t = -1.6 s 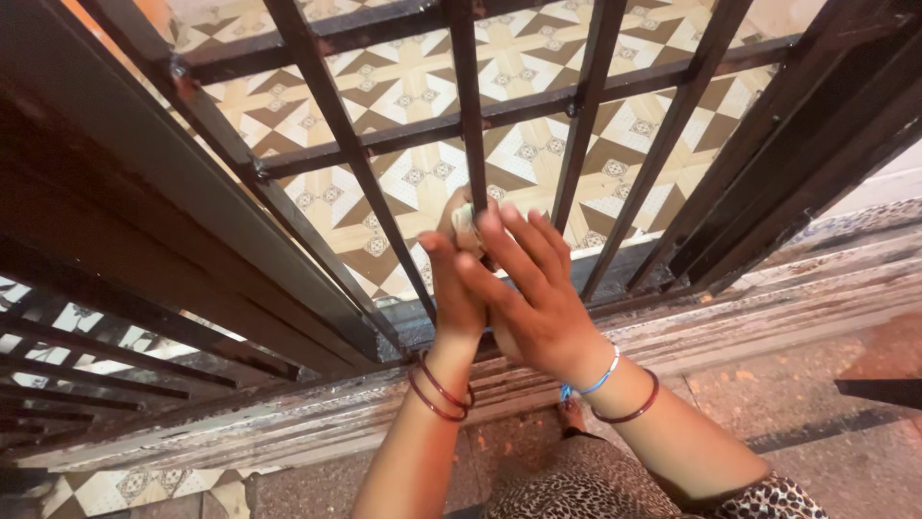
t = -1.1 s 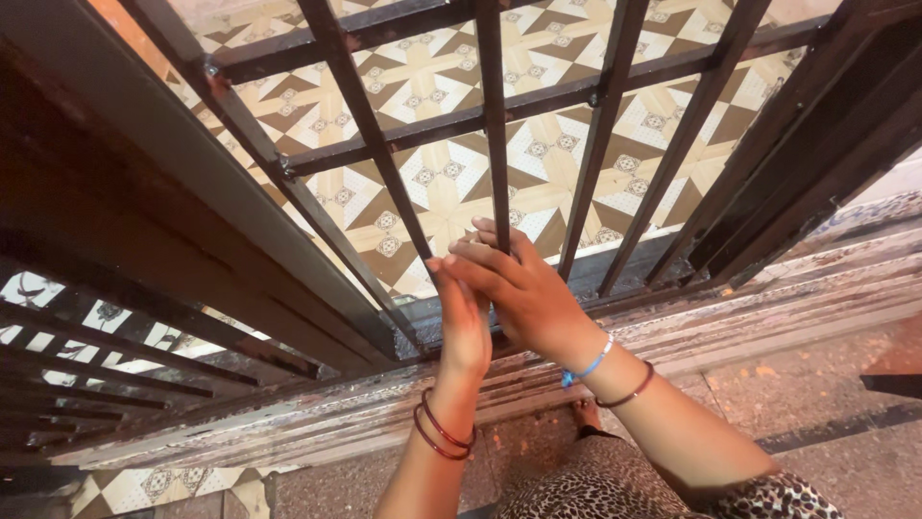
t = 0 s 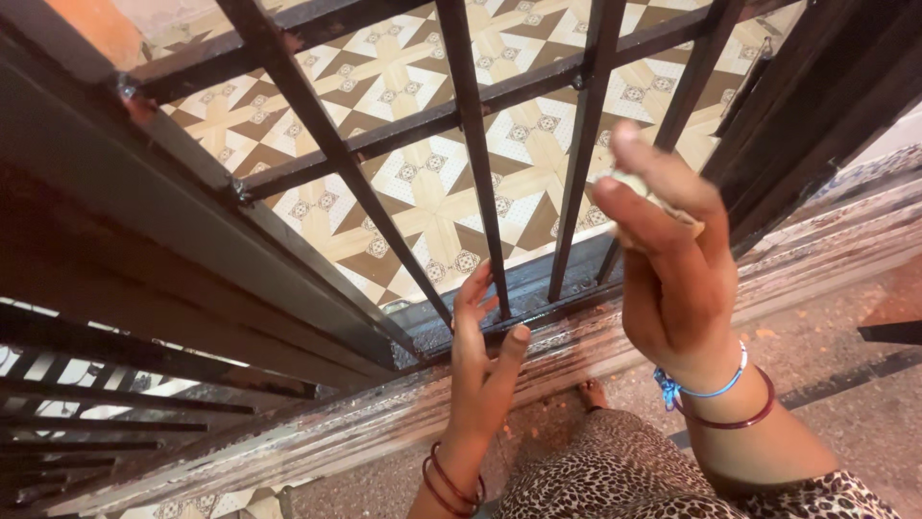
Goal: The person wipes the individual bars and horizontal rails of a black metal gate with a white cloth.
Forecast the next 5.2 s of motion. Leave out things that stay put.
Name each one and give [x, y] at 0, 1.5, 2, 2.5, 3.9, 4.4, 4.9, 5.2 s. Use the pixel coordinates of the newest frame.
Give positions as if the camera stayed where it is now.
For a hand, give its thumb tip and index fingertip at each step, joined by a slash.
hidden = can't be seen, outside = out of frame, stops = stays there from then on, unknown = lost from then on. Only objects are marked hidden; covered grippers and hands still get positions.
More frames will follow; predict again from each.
white cloth: [641, 199] [572, 228] [554, 278] [558, 286] [650, 189] [616, 247] [618, 257] [736, 143]
left hand: [525, 324]/[487, 266] [528, 324]/[484, 266] [514, 336]/[484, 278] [521, 319]/[501, 279] [516, 310]/[507, 305] [518, 303]/[504, 310] [514, 306]/[499, 307] [513, 305]/[497, 306]
right hand: [627, 218]/[597, 185] [576, 246]/[578, 220] [560, 297]/[555, 275] [568, 310]/[552, 284] [653, 205]/[658, 186] [623, 265]/[616, 250] [621, 280]/[616, 264] [735, 163]/[749, 166]

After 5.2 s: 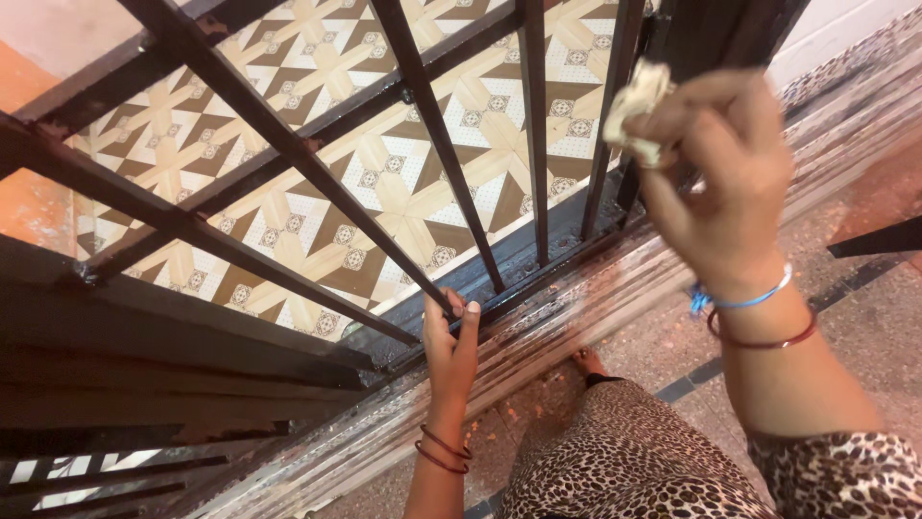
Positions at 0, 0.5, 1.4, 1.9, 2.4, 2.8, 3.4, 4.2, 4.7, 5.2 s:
white cloth: [637, 112] [632, 99] [612, 215] [685, 32] [628, 184] [615, 231] [621, 66] [587, 260] [576, 244] [527, 113]
right hand: [641, 132]/[652, 134] [631, 114]/[654, 130] [624, 239]/[615, 224] [704, 61]/[713, 41] [627, 200]/[624, 175] [622, 241]/[613, 225] [630, 85]/[617, 66] [596, 261]/[579, 252] [598, 250]/[571, 245] [552, 142]/[518, 118]

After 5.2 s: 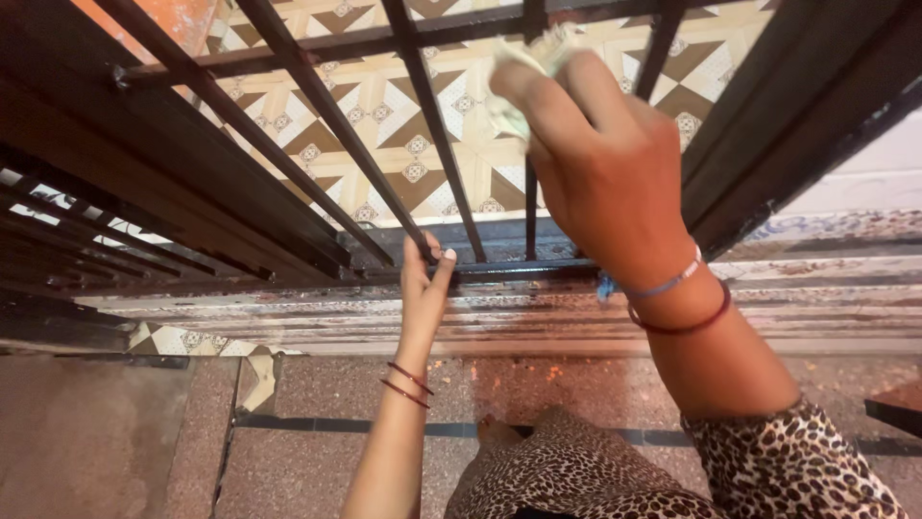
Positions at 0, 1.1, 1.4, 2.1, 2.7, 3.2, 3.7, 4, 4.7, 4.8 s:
white cloth: [524, 79] [524, 264] [522, 273] [430, 104] [464, 231] [478, 266] [459, 263] [403, 206] [411, 235] [419, 244]
left hand: [453, 252]/[437, 249] [452, 251]/[438, 247] [454, 248]/[438, 245] [458, 253]/[443, 246] [459, 255]/[443, 248] [456, 256]/[442, 246] [455, 265]/[443, 236] [459, 263]/[441, 238] [452, 277]/[443, 235] [442, 276]/[420, 217]
right hand: [544, 122]/[506, 80] [534, 273]/[521, 259] [527, 279]/[516, 265] [457, 122]/[442, 111] [487, 242]/[470, 226] [496, 275]/[483, 262] [478, 275]/[470, 257] [430, 224]/[419, 207] [430, 253]/[413, 227] [434, 260]/[421, 240]

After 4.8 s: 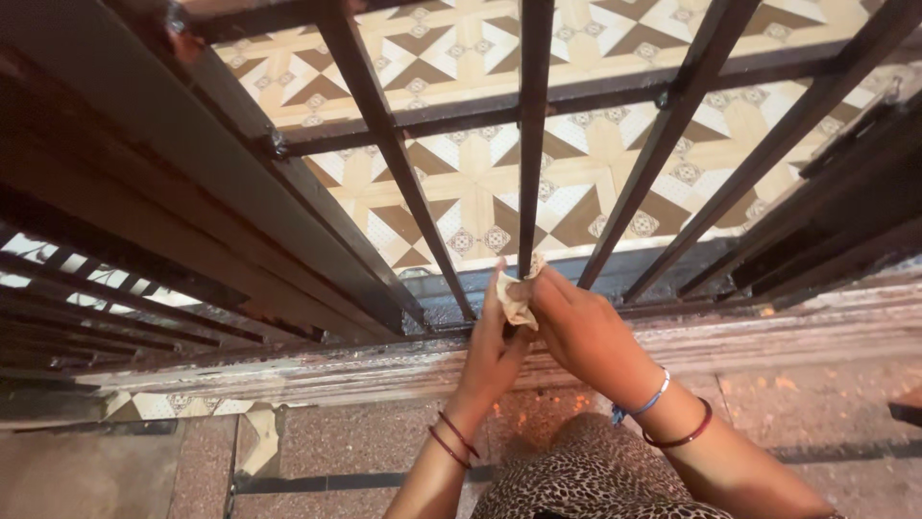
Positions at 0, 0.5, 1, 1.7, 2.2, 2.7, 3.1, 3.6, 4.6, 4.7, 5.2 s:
white cloth: [517, 296] [520, 318] [495, 319] [427, 248] [467, 323] [485, 321] [606, 321] [733, 280] [712, 292] [699, 302] [650, 283]
left hand: [528, 324]/[497, 263] [520, 336]/[519, 279] [521, 354]/[511, 310] [457, 382]/[461, 354] [455, 345]/[433, 295] [430, 234]/[460, 244] [440, 232]/[445, 229] [453, 232]/[446, 231] [465, 234]/[446, 228] [463, 236]/[441, 230] [453, 244]/[430, 239]
right hand: [534, 310]/[521, 291] [531, 331]/[517, 314] [521, 337]/[505, 313] [447, 270]/[425, 244] [486, 339]/[465, 320] [501, 335]/[491, 319] [612, 348]/[602, 315] [734, 301]/[732, 282] [707, 305]/[706, 292] [697, 317]/[695, 300] [648, 297]/[649, 273]

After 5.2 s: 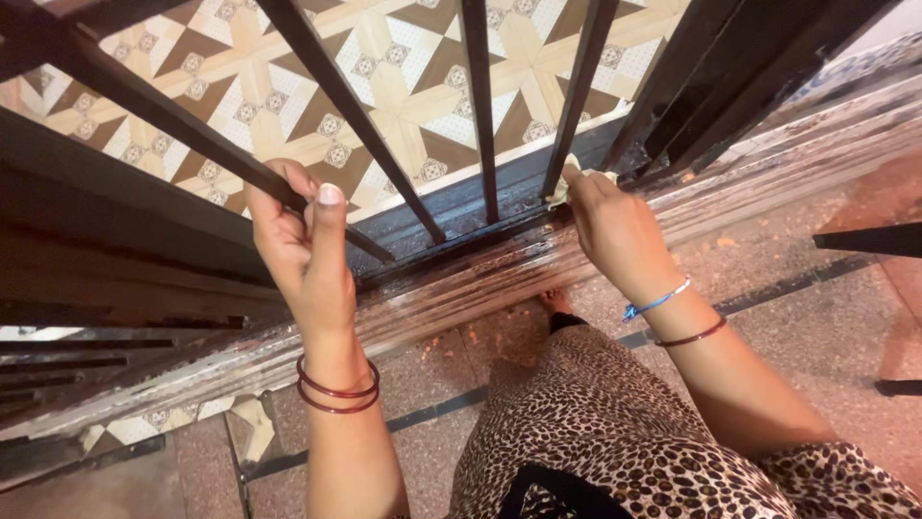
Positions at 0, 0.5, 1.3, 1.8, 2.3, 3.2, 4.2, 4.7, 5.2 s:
white cloth: [571, 182] [570, 190] [521, 203] [512, 234] [472, 231] [419, 260] [407, 256] [403, 266] [396, 273]
left hand: [333, 188]/[306, 189] [333, 185]/[306, 186] [347, 185]/[317, 184] [349, 187]/[321, 181] [349, 187]/[322, 184] [346, 185]/[320, 182] [353, 194]/[331, 192] [360, 195]/[338, 193] [373, 197]/[348, 191]
right hand: [571, 196]/[568, 172] [566, 205]/[561, 191] [529, 220]/[521, 192] [521, 247]/[510, 227] [497, 253]/[473, 210] [452, 279]/[415, 245] [429, 277]/[400, 248] [410, 306]/[400, 298] [386, 289]/[385, 290]

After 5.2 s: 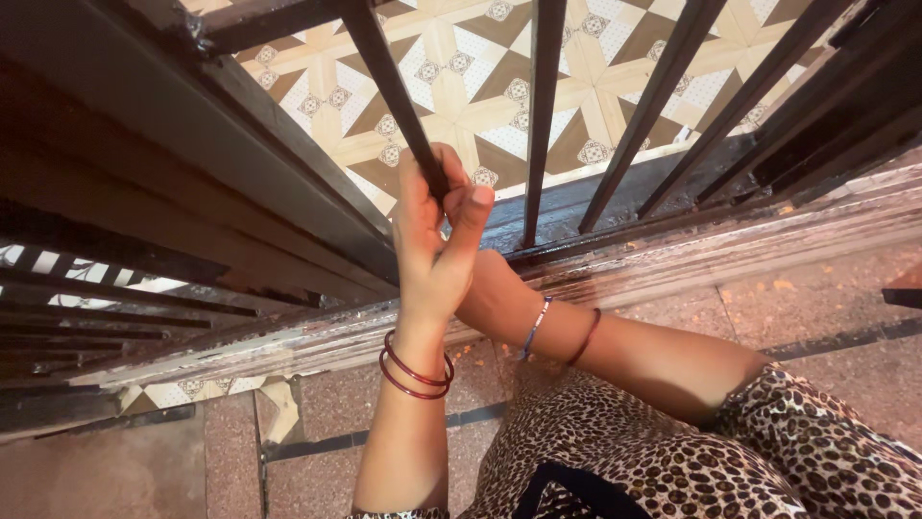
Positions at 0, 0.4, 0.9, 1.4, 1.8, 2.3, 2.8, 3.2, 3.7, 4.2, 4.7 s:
white cloth: [460, 267] [452, 271] [443, 276] [462, 271] [590, 231] [663, 196] [592, 236] [554, 260] [683, 197] [753, 93] [700, 99]
left hand: [487, 185]/[458, 176] [484, 184]/[457, 171] [475, 181]/[446, 162] [465, 187]/[431, 170] [452, 187]/[420, 177] [444, 180]/[414, 169] [444, 175]/[420, 173] [395, 201]/[367, 206] [341, 211]/[325, 225] [314, 204]/[306, 220] [308, 206]/[301, 217]
right hand: [445, 282]/[443, 283] [461, 291]/[461, 290] [468, 281]/[466, 275] [489, 277]/[487, 274] [606, 242]/[608, 238] [667, 198]/[671, 202] [611, 240]/[614, 243] [558, 280]/[540, 252] [692, 215]/[673, 185] [746, 99]/[787, 28] [665, 115]/[670, 82]

